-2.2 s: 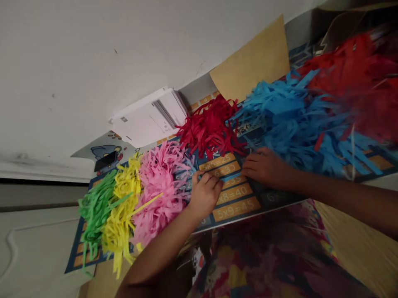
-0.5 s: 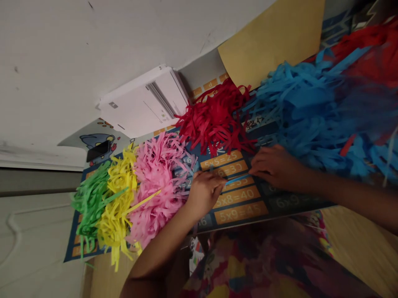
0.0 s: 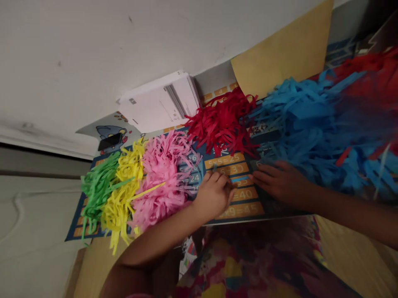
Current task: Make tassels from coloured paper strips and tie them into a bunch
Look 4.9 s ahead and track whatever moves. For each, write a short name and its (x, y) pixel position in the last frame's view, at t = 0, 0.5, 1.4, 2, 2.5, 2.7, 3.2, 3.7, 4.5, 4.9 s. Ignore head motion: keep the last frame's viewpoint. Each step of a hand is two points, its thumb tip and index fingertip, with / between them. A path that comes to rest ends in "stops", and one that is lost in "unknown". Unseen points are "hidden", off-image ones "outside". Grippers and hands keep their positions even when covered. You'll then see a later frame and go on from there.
blue paper tassel: (241, 179) (236, 179) (236, 254) (234, 230) (220, 231) (218, 236) (227, 235) (232, 230) (228, 230) (234, 237)
left hand: (233, 188)/(230, 186) (231, 181)/(232, 182) (232, 228)/(235, 214) (234, 201)/(240, 199) (217, 189)/(218, 188) (220, 190)/(221, 189) (237, 193)/(242, 191) (244, 197)/(249, 194) (244, 207)/(245, 199) (246, 206)/(257, 210)
right hand: (261, 181)/(250, 180) (244, 181)/(241, 180) (239, 219)/(241, 208) (234, 194)/(239, 198) (253, 127)/(253, 129) (250, 127)/(251, 130) (249, 193)/(245, 189) (252, 195)/(251, 194) (252, 202)/(253, 204) (260, 204)/(257, 207)

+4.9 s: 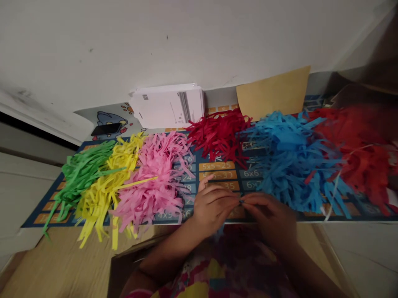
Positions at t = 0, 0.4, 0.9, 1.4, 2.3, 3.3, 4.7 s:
blue paper tassel: (220, 228) (233, 213) (238, 204) (233, 210) (222, 234) (226, 215) (224, 219)
thin white string: (334, 190) (334, 190) (334, 190) (332, 175) (240, 180) (235, 187) (233, 196)
left hand: (234, 203)/(242, 206) (246, 199)/(246, 201) (245, 198)/(242, 198) (239, 196)/(232, 191) (230, 204)/(224, 201) (229, 193)/(224, 194) (231, 197)/(225, 196)
right hand: (245, 202)/(243, 204) (249, 199)/(247, 199) (247, 192)/(244, 195) (358, 140)/(363, 150) (251, 175)/(245, 179) (230, 189)/(227, 192) (236, 194)/(231, 185)

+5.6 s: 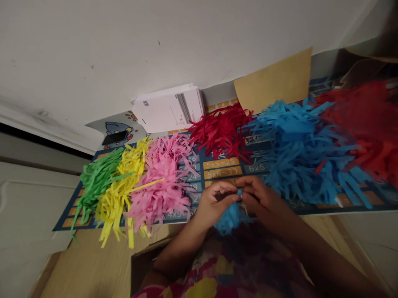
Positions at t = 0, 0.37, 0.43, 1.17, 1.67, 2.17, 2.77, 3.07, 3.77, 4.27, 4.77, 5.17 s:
blue paper tassel: (230, 217) (229, 218) (230, 218) (227, 223) (220, 223) hidden hidden hidden hidden hidden hidden hidden
thin white string: (239, 197) (242, 200) (242, 200) (246, 206) (279, 198) (329, 187) hidden hidden hidden hidden hidden hidden
left hand: (240, 197)/(235, 191) (241, 196)/(240, 191) (242, 197)/(241, 191) (232, 188)/(235, 187) (260, 259)/(263, 258) (251, 248)/(257, 246) (224, 139)/(223, 135) (198, 141)/(199, 140) (209, 146)/(210, 143) (206, 135)/(211, 130) (210, 109)/(212, 105) (208, 118)/(208, 105)
right hand: (241, 194)/(236, 188) (243, 192)/(240, 190) (243, 191)/(241, 190) (237, 195)/(235, 199) unknown

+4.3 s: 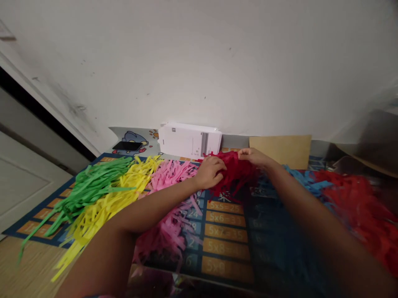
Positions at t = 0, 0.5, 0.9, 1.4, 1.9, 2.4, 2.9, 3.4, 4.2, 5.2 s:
dark red fringed paper sheet: (233, 170) (238, 166) (232, 169) (237, 168) (239, 167) (238, 165) (239, 165) (238, 165) (237, 165) (228, 196)
left hand: (221, 174)/(226, 171) (230, 153)/(232, 150) (226, 159)/(229, 149) (233, 165)/(233, 167) (235, 167)/(234, 165) (241, 170)/(235, 164) (237, 165)/(236, 165) (238, 166)/(236, 164) (231, 160)/(230, 160) (192, 178)/(197, 181)
right hand: (237, 158)/(239, 160) (236, 154)/(237, 153) (240, 159)/(242, 161) (246, 164)/(243, 161) (250, 162)/(247, 161) (244, 165)/(244, 160) (244, 163)/(243, 165) (242, 165)/(244, 166) (229, 183)/(231, 172) (199, 235)/(192, 199)

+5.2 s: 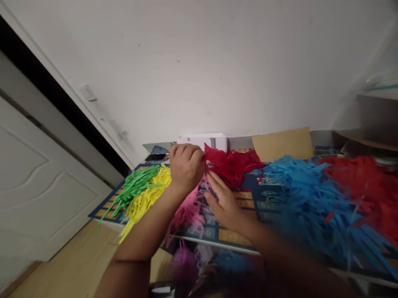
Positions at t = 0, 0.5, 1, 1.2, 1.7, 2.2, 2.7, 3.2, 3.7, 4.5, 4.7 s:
dark red fringed paper sheet: (223, 164) (201, 179) (250, 213) (250, 214) (244, 207) (244, 209) (247, 208) (246, 205) (243, 205) stops
left hand: (201, 155)/(204, 157) (187, 177)/(192, 175) (240, 225)/(248, 223) (245, 226)/(249, 222) (231, 210)/(233, 210) (233, 202)/(230, 203) (237, 205)/(236, 204) (238, 213)/(236, 211) (234, 206)/(233, 208) (231, 200)/(229, 203) (230, 199)/(227, 203)

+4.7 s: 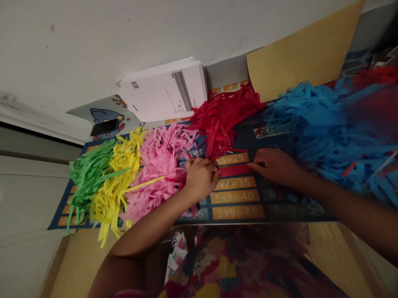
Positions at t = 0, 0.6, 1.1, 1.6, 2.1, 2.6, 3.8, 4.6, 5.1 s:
dark red fringed paper sheet: (234, 170) (236, 172) (233, 172) (235, 171) (234, 171) (236, 172) (237, 173) (250, 251) (229, 227)
left hand: (219, 170)/(216, 175) (229, 177)/(226, 176) (223, 175)/(223, 174) (220, 175)/(216, 176) (220, 173)/(218, 173) (231, 173)/(227, 173) (234, 177)/(234, 175) (243, 220)/(247, 217) (219, 195)/(221, 198)
right hand: (248, 164)/(257, 169) (244, 173)/(246, 175) (246, 171)/(243, 173) (250, 166)/(252, 169) (250, 165)/(252, 166) (240, 168)/(243, 170) (243, 171)/(243, 176) (245, 218)/(249, 207) (244, 161)/(241, 160)

